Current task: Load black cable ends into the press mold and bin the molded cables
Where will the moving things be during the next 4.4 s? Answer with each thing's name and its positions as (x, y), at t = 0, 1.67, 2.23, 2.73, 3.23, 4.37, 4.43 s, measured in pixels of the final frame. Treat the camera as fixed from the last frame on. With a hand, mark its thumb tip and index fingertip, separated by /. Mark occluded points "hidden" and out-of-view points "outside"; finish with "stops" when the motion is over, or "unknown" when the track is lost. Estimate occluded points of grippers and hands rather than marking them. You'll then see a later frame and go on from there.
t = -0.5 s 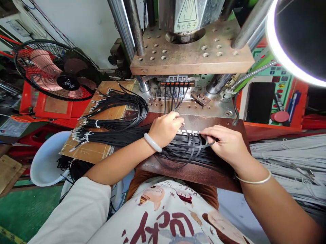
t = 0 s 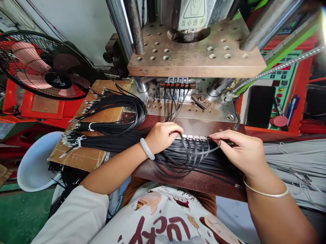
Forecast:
slotted metal fixture bar: (196, 138) (194, 138) (194, 138) (194, 138) (194, 138) (174, 94) (174, 94)
slotted metal fixture bar: (177, 85) (178, 106) (189, 111) stops
small bunch of flat black cables: (174, 103) (187, 122) (174, 123) (188, 118) (105, 93) hidden hidden
small bunch of flat black cables: (193, 154) (193, 154) (193, 154) (193, 154) (193, 154) (171, 114) (171, 114)
left hand: (178, 131)/(183, 134) (168, 108)/(167, 102) (160, 96)/(167, 111) (194, 103)/(195, 117) (107, 66)/(121, 75) (162, 94)/(175, 86) (162, 98)/(174, 89)
right hand: (217, 139)/(213, 139) (187, 99)/(187, 107) unknown

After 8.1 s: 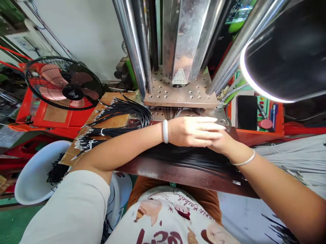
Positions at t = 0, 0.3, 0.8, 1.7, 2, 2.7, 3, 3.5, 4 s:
slotted metal fixture bar: (186, 123) (187, 133) (186, 142) (194, 143) stops
small bunch of flat black cables: (188, 130) (172, 123) (175, 128) (193, 152) (193, 153) (191, 154) (193, 155) (191, 153) (189, 154)
left hand: (204, 139)/(212, 142) (191, 115)/(191, 116) (187, 122)/(187, 122) (185, 138)/(192, 140) (189, 140)/(193, 142) (180, 137)/(187, 139) (184, 141)/(188, 144) (176, 130)/(179, 131) (178, 136)/(182, 139)
right hand: (195, 130)/(191, 123) (196, 134)/(193, 130) (187, 129)/(187, 132) (203, 143)/(194, 144) (208, 146)/(195, 140) (208, 143)/(201, 146) (216, 148)/(215, 144) (241, 151)/(241, 149) (228, 147)/(229, 150)

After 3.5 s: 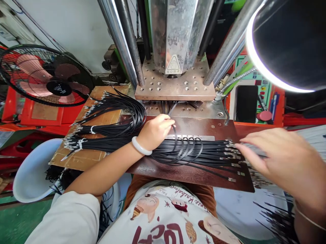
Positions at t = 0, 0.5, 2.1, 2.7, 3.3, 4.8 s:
slotted metal fixture bar: hidden hidden (168, 93) (172, 100) (177, 109) (185, 110)
small bunch of flat black cables: (168, 108) (168, 108) (165, 111) (173, 114) (183, 119) (183, 111)
left hand: (170, 126)/(173, 126) (172, 132)/(176, 135) (151, 105)/(154, 96) unknown
right hand: (237, 146)/(238, 143) (224, 141)/(225, 144) (205, 108)/(201, 106) (186, 88)/(184, 93) (198, 99)/(195, 103) (255, 144)/(258, 145)

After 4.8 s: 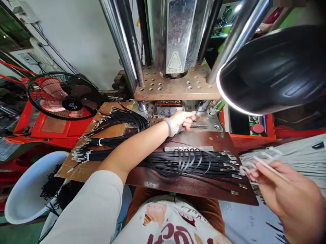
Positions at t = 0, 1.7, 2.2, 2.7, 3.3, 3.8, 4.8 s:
slotted metal fixture bar: (188, 148) (172, 106) (169, 106) (164, 107) (164, 107) hidden hidden
small bunch of flat black cables: (188, 161) (164, 120) (168, 122) (164, 123) stops
right hand: (248, 154)/(252, 155) (181, 94)/(179, 96) (183, 112)/(176, 106) (211, 191)/(205, 197) (214, 187)/(211, 181) (205, 217)/(203, 213) (245, 166)/(250, 156)

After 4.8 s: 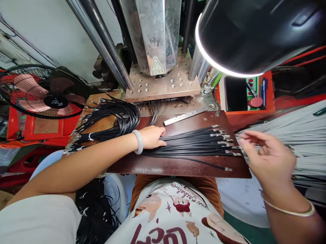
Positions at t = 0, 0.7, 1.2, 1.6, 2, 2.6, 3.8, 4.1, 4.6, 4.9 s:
slotted metal fixture bar: (183, 117) (183, 117) (183, 117) (177, 125) (173, 130) (173, 135) (177, 134) (174, 134) (182, 134) (184, 132)
small bunch of flat black cables: hidden (193, 131) (195, 128) (176, 124) (160, 120) (163, 123) (182, 150) (178, 151) (180, 150) (182, 148)
left hand: (165, 142)/(161, 139) (189, 135)/(181, 135) (186, 132)/(179, 134) (184, 124)/(189, 121) (172, 110)/(173, 113) (172, 115)/(173, 116) (170, 131)/(171, 133) (164, 127)/(171, 130) (169, 130)/(174, 133) (174, 134)/(176, 136)
right hand: (240, 143)/(245, 133) (232, 149)/(233, 141) (222, 127)/(215, 114) (192, 124)/(180, 117) (184, 128)/(182, 125) (180, 123)/(179, 124) (187, 133)/(182, 134) (181, 136)/(176, 134) (197, 137)/(195, 135) (204, 124)/(200, 121)

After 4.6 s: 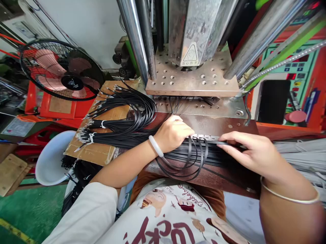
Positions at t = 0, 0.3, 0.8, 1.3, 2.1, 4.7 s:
slotted metal fixture bar: (201, 138) (204, 137) (196, 135) (194, 135) (201, 135) (201, 135)
small bunch of flat black cables: (174, 106) (174, 106) (174, 106) (174, 106) (174, 106) (201, 87)
left hand: (189, 132)/(193, 136) (194, 137)/(195, 139) (180, 125)/(184, 129) (184, 130)/(188, 132) (155, 112)/(157, 106) (211, 91)/(209, 103)
right hand: (222, 146)/(221, 143) (232, 132)/(227, 127) (218, 138)/(209, 138) (213, 141)/(206, 140) (242, 137)/(242, 139) (256, 139)/(248, 136)

